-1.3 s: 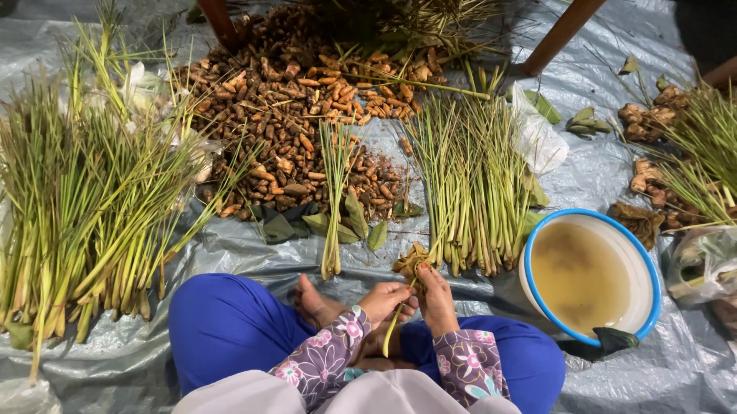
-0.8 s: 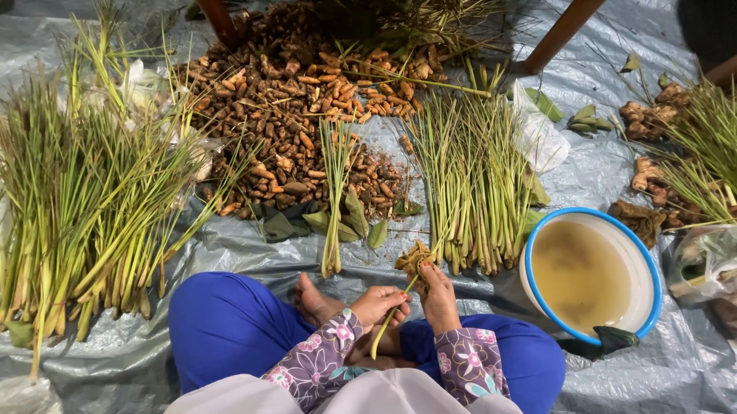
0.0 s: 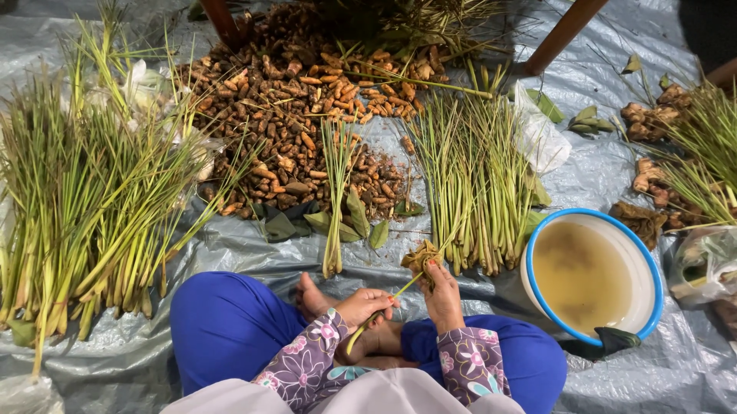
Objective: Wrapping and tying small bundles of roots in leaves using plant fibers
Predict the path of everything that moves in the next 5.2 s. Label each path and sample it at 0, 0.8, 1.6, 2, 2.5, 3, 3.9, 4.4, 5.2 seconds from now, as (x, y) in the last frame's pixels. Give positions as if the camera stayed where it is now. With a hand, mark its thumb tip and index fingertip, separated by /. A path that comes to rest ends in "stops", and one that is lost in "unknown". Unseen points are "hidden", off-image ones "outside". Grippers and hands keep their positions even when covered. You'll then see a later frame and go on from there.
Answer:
single lemongrass stalk: (400, 292) (399, 287) (378, 273) (353, 268) (333, 275) (331, 271) stops
crumpled yellow-brown rag: (420, 258) (431, 239) (384, 236) (353, 237) (335, 237) (336, 229) (350, 206) (356, 198) (367, 188)
left hand: (393, 300)/(396, 305) (389, 299)/(392, 303) (376, 277)/(380, 275) (350, 275)/(355, 274) (329, 285)/(341, 283) stops
right hand: (429, 261)/(426, 257) (438, 242)/(438, 238) (393, 242)/(392, 238) (359, 239)/(355, 236) (344, 241)/(339, 241) (345, 232)/(342, 231) (356, 211)/(353, 211) (363, 202)/(360, 201) (372, 189)/(367, 188)

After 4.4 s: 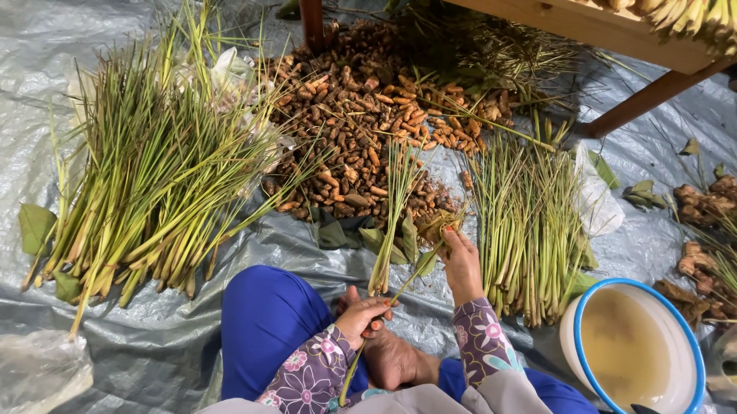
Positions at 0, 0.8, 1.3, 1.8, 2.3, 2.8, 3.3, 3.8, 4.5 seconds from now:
single lemongrass stalk: (402, 289) (401, 289) (403, 290) (404, 290) (400, 279) (422, 266) (437, 291) (426, 289) (444, 274)
crumpled yellow-brown rag: (440, 225) (454, 217) (465, 210) (475, 205) (519, 198) (436, 278) (442, 270) (440, 282) (434, 286)
left hand: (387, 303)/(398, 303) (386, 301)/(398, 303) (389, 305)/(399, 306) (390, 307)/(399, 305) (389, 297)/(397, 295) (420, 277)/(420, 272) (430, 303)/(430, 296) (431, 307)/(433, 295) (430, 308)/(438, 300)
right hand: (448, 230)/(443, 228) (461, 220)/(453, 218) (474, 214)/(468, 210) (484, 208)/(480, 205) (521, 211)/(508, 213) (443, 291)/(426, 284) (456, 276)/(439, 275) (457, 285)/(435, 301) (441, 297)/(426, 290)

